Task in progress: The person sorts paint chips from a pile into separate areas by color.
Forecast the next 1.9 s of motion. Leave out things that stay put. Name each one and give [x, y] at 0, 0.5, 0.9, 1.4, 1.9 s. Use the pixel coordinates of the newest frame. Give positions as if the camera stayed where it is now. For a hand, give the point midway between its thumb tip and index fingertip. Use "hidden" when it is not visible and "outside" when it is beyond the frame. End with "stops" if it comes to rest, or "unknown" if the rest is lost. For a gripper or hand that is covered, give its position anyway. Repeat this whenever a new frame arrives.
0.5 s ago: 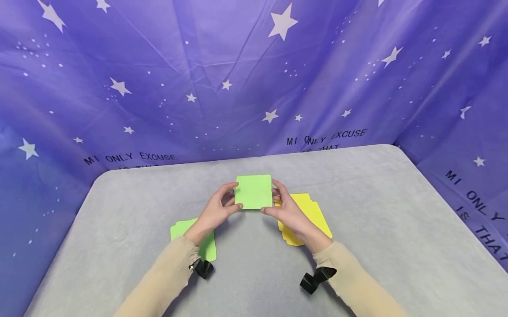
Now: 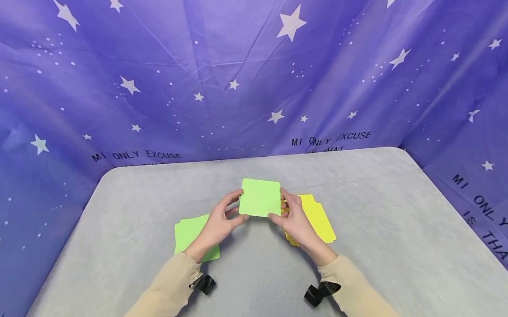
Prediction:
light green paint chip: [260, 197] [257, 196] [246, 202] [226, 213] [210, 223]
left hand: [249, 204] [246, 206] [233, 206] [214, 216] [198, 229]
right hand: [278, 202] [276, 201] [265, 205] [246, 217] [230, 226]

